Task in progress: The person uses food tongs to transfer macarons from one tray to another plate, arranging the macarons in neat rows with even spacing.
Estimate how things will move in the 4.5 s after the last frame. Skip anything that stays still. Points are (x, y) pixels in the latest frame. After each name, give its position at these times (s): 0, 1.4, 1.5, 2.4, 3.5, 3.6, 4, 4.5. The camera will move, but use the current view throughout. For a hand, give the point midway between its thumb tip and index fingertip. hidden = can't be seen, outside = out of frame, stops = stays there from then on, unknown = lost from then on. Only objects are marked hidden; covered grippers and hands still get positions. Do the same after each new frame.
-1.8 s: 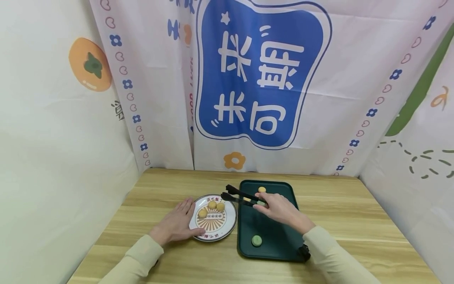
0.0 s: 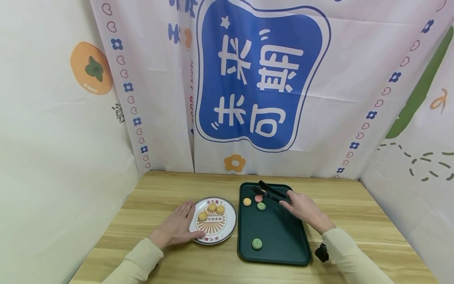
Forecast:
black food tongs: (273, 193) (274, 194) (274, 194) (266, 194) (250, 201) (248, 202) (240, 207) (233, 210)
yellow macaron: (263, 192) (263, 188) (263, 188) (255, 189) (237, 196) (235, 196) (227, 203) (220, 207)
right hand: (278, 202) (279, 202) (279, 202) (272, 205) (258, 212) (256, 213) (249, 217) (242, 220)

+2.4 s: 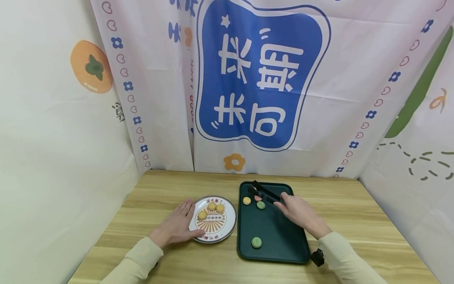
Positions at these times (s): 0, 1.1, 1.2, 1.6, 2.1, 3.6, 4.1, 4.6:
black food tongs: (266, 193) (250, 200) (248, 201) (240, 206) (233, 209) (227, 215) (230, 211) (238, 206)
yellow macaron: (255, 188) (237, 195) (235, 195) (227, 202) (220, 206) (214, 212) stops
right hand: (272, 204) (257, 211) (255, 212) (248, 216) (241, 219) (236, 222) (239, 219) (246, 216)

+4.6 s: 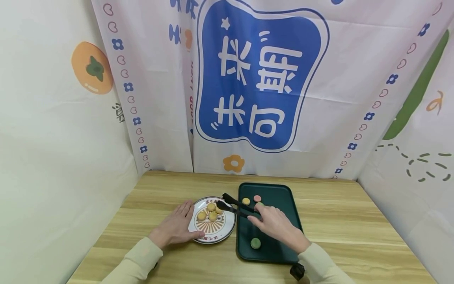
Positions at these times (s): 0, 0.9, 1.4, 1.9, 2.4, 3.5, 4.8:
black food tongs: (238, 207) (250, 204) (256, 203) (258, 203) (259, 203) (259, 203) (253, 208)
right hand: (246, 217) (257, 214) (262, 213) (265, 213) (265, 213) (265, 212) (262, 219)

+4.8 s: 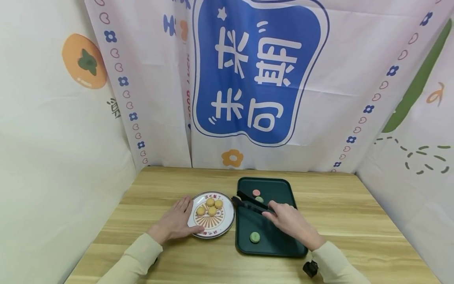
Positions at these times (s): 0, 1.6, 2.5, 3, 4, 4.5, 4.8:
black food tongs: (252, 204) (239, 211) (239, 212) (242, 212) (251, 214) (259, 217) (262, 220)
yellow macaron: (238, 199) (225, 207) (225, 209) (223, 212) stops
right hand: (261, 214) (247, 221) (247, 219) (251, 220) (259, 220) (266, 223) (269, 225)

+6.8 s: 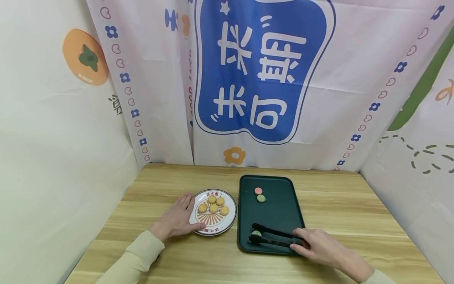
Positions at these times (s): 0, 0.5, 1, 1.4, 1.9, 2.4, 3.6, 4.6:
black food tongs: (275, 236) (275, 237) (274, 235) (270, 231) (263, 227) (253, 220) (229, 213) (222, 216)
green macaron: (256, 234) (256, 234) (255, 231) (251, 228) (244, 224) (235, 217) (214, 210) (207, 213)
right hand: (284, 241) (285, 242) (283, 241) (279, 238) (272, 233) (262, 227) (238, 221) (234, 224)

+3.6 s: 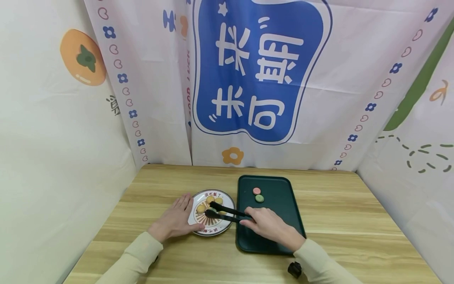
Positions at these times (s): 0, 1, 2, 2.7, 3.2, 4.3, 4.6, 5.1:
black food tongs: (228, 213) (220, 216) (222, 213) (233, 207) (244, 202) (266, 199) (270, 200) (272, 201)
right hand: (237, 221) (232, 224) (232, 221) (242, 214) (252, 211) (272, 209) (276, 209) (279, 210)

